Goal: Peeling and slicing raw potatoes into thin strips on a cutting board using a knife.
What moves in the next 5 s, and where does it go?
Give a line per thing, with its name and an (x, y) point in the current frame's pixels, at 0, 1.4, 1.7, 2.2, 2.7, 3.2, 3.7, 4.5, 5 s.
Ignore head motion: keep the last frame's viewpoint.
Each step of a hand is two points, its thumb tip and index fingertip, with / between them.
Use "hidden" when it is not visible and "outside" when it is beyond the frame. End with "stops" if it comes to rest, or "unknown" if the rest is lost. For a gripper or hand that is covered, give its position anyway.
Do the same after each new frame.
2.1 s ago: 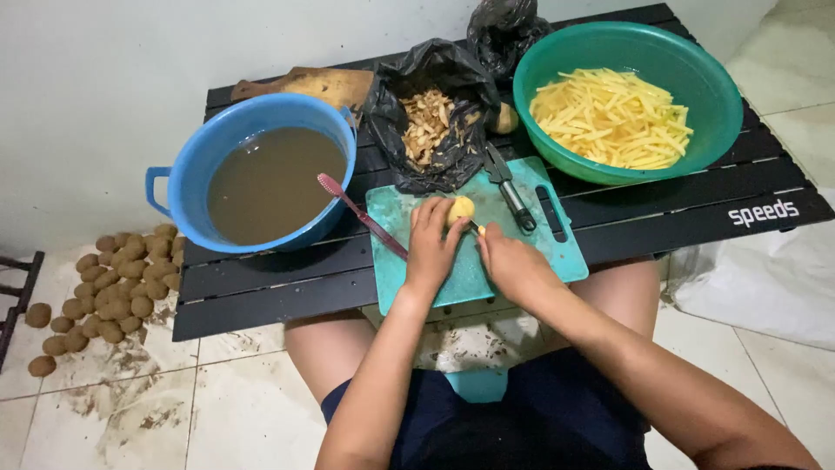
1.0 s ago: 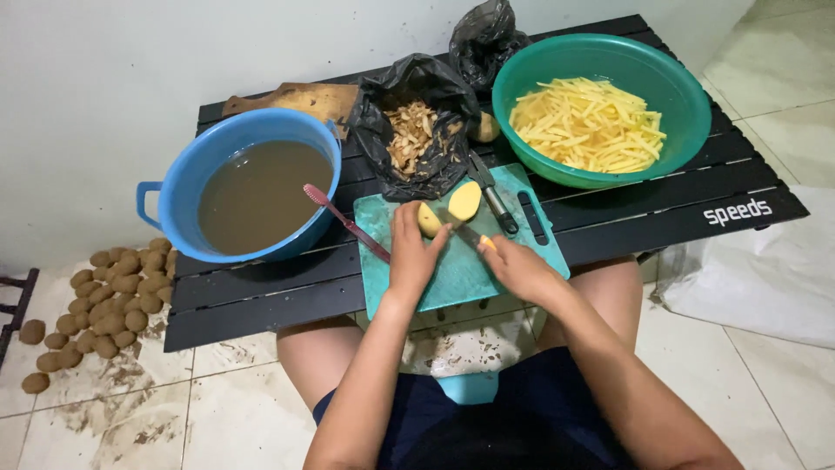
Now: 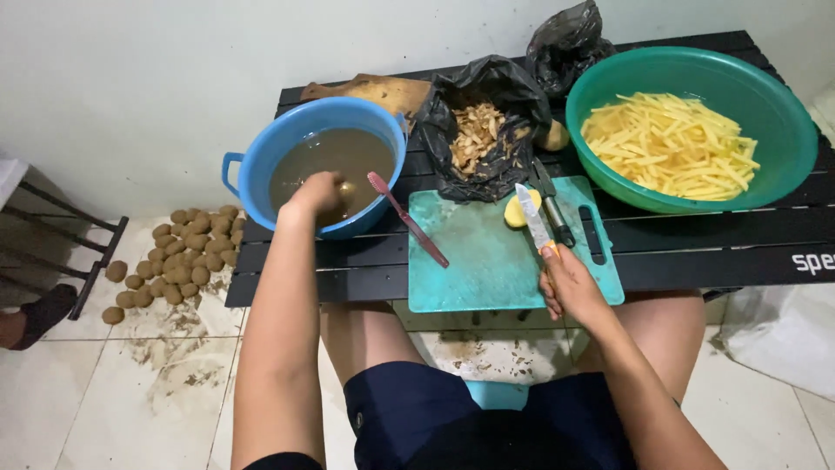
knife with yellow-orange handle: (538, 227) (536, 235) (528, 247) (520, 269) (513, 266) (508, 256) (514, 250) (520, 240) (511, 251)
peeled potato piece with small dark spots: (343, 188) (493, 245) (486, 252) (483, 254) (487, 260) (487, 256) (489, 250) stops
left hand: (342, 200)/(346, 185) (481, 253)/(491, 228) (468, 258)/(479, 236) (496, 279)/(473, 240) (490, 287)/(478, 250) (499, 276)/(479, 242) (497, 271)/(481, 232) (497, 264)/(482, 233) (498, 263)/(482, 233)
right hand: (550, 248)/(541, 265) (554, 257)/(544, 254) (550, 271)/(539, 265) (536, 285)/(532, 274) (527, 285)/(520, 268) (522, 276)/(515, 260) (528, 272)/(524, 255) (529, 263)/(527, 249) (522, 271)/(518, 255)

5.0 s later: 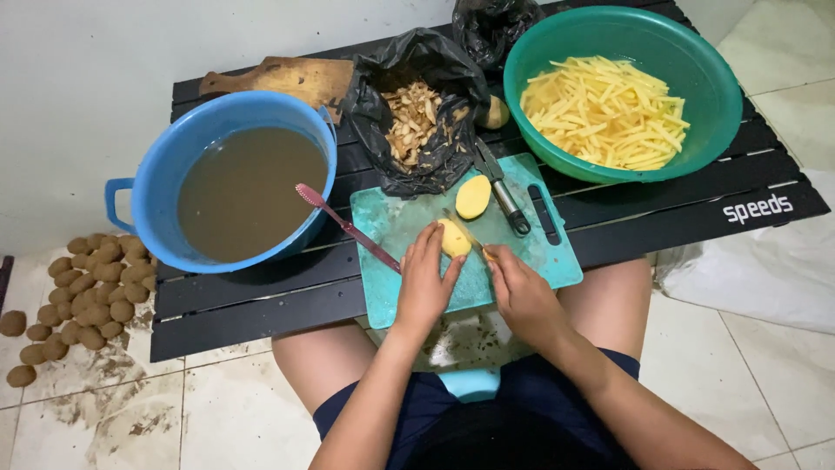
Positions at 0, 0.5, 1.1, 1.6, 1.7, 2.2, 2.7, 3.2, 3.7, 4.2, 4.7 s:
knife with yellow-orange handle: (478, 245) (478, 248) (477, 253) (496, 273) (502, 274) (477, 246) (478, 250) (476, 253) (475, 257) (492, 271) (498, 252)
right hand: (492, 265)/(485, 248) (487, 271)/(499, 271) (485, 270)/(499, 272) (511, 300)/(523, 303) (517, 293)/(529, 309) (488, 274)/(494, 265) (487, 273)/(494, 263) (482, 269)/(490, 270) (483, 273)/(492, 279) (503, 296)/(510, 295) (511, 281)/(518, 285)

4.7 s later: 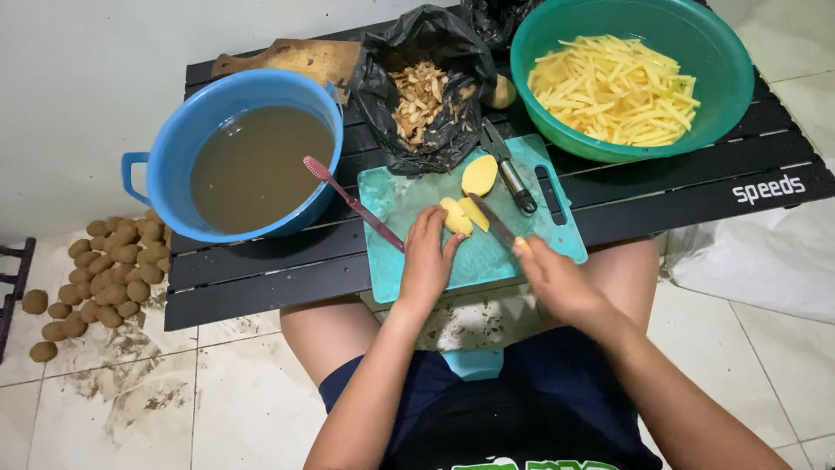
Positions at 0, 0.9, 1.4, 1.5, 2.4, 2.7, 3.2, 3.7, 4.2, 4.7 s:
knife with yellow-orange handle: (502, 228) (477, 225) (479, 230) (479, 231) (500, 232) (476, 225) (473, 224) (470, 223) (478, 227) (494, 251)
right hand: (514, 257)/(521, 261) (484, 252)/(495, 249) (482, 247)/(494, 255) (481, 245)/(493, 256) (511, 258)/(518, 260) (491, 253)/(497, 241) (484, 246)/(494, 248) (479, 245)/(489, 252) (480, 240)/(490, 250) (508, 275)/(521, 277)

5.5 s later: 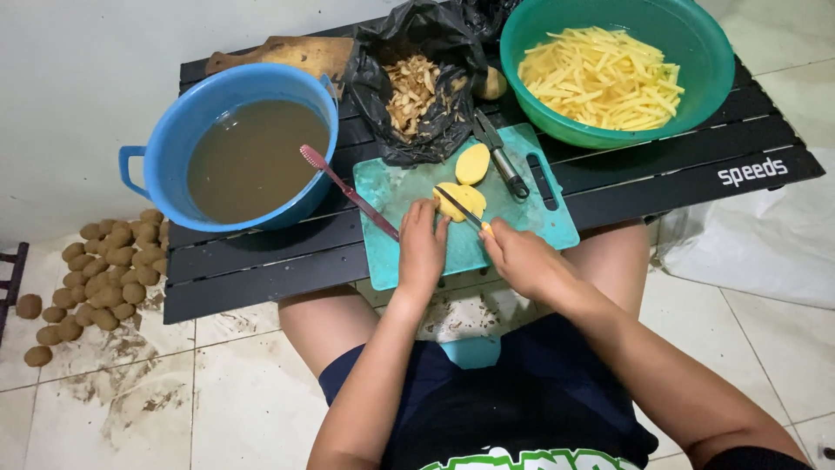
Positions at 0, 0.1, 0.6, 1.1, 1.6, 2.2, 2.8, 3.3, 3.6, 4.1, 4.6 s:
knife with yellow-orange handle: (470, 215) (471, 211) (494, 208) (492, 221) (486, 212) (467, 222) (471, 224) (468, 226) (469, 229) (474, 229) (499, 231)
peeled potato piece with small dark spots: (449, 202) (451, 202) (456, 205) (435, 217) (440, 213) (444, 214) stops
left hand: (450, 218)/(441, 203) (449, 217)/(441, 203) (450, 219)/(443, 198) (440, 233)/(425, 225) (442, 222)/(430, 215) (446, 221)/(438, 216) (445, 217)/(435, 215) (447, 218)/(436, 217) (447, 219)/(437, 218) (447, 217)/(431, 212) (450, 218)/(432, 211)
right hand: (485, 237)/(497, 252) (484, 231)/(497, 245) (507, 234)/(517, 248) (503, 242)/(512, 259) (499, 228)/(510, 240) (484, 241)/(490, 245) (486, 240)/(493, 247) (484, 242)/(490, 243) (480, 245)/(492, 254) (491, 245)/(497, 257) (518, 246)/(529, 267)

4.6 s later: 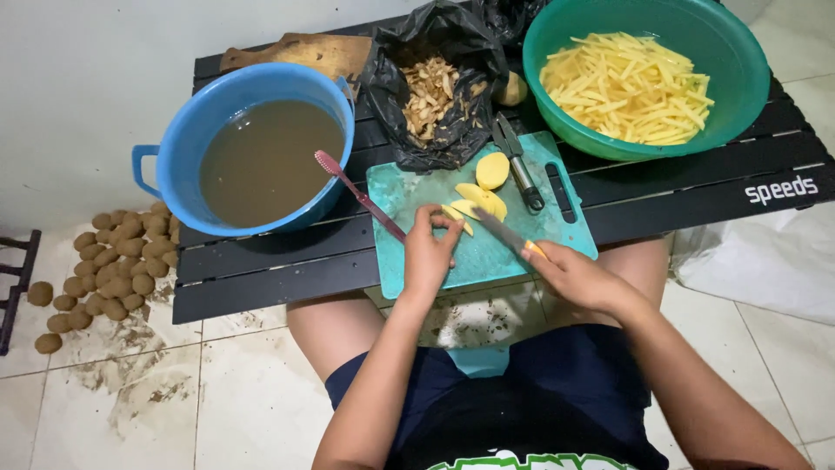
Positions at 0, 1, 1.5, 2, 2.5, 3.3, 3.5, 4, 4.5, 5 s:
knife with yellow-orange handle: (509, 236) (476, 225) (476, 228) (480, 233) (505, 251) (501, 224) (511, 213) (480, 207) (487, 222) (457, 236)
peeled potato piece with small dark spots: (458, 219) (458, 218) (457, 217) (459, 218) (455, 222) (450, 220) (453, 224) (460, 227) (433, 219) (431, 213)
left hand: (459, 222)/(441, 213) (452, 220)/(447, 212) (452, 221)/(443, 211) (453, 216)/(444, 211) (452, 226)/(443, 210) (438, 230)/(444, 219) (445, 231)/(451, 221) (459, 237)/(467, 228) (431, 218)/(437, 223) (427, 213)/(433, 220)
right hand: (528, 253)/(538, 274) (492, 247)/(498, 241) (489, 247)/(495, 251) (492, 247)/(502, 256) (524, 273)/(535, 281) (514, 244)/(526, 257) (524, 236)/(521, 247) (480, 232)/(489, 246) (481, 217)/(481, 210) (468, 253)/(477, 217)

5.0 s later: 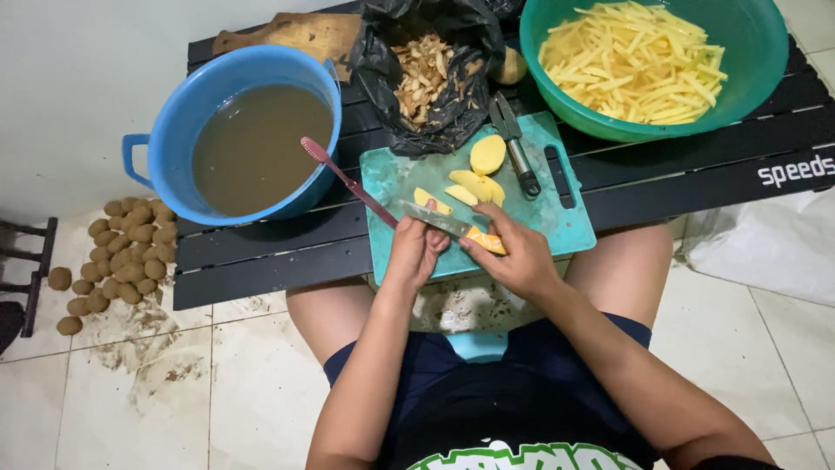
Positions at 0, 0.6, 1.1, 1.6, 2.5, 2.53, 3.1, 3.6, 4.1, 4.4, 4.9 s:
knife with yellow-orange handle: (457, 227) (453, 223) (451, 219) (480, 164) (423, 84) (422, 84) (439, 86) (459, 53) (490, 190) (471, 222) (473, 224)
peeled potato piece with small dark spots: (432, 202) (434, 203) (433, 202) (437, 213) (440, 215) (440, 215) (442, 217) (435, 212) (439, 215) (435, 218) (437, 222)
left hand: (428, 203)/(434, 210) (431, 206)/(439, 211) (433, 211)/(437, 210) (438, 209)/(442, 203) (440, 212)/(442, 210) (440, 212)/(442, 210) (447, 215)/(445, 211) (445, 212)/(438, 209) (448, 220)/(442, 207) stops
right hand: (467, 245)/(478, 207) (458, 241)/(456, 206) (457, 234)/(454, 206) (492, 188)/(492, 159) (433, 108)/(435, 75) (432, 108)/(433, 74) (435, 114)/(447, 79) (446, 95)/(448, 87) (483, 193)/(485, 178) (480, 238)/(480, 206) (478, 238)/(476, 201)

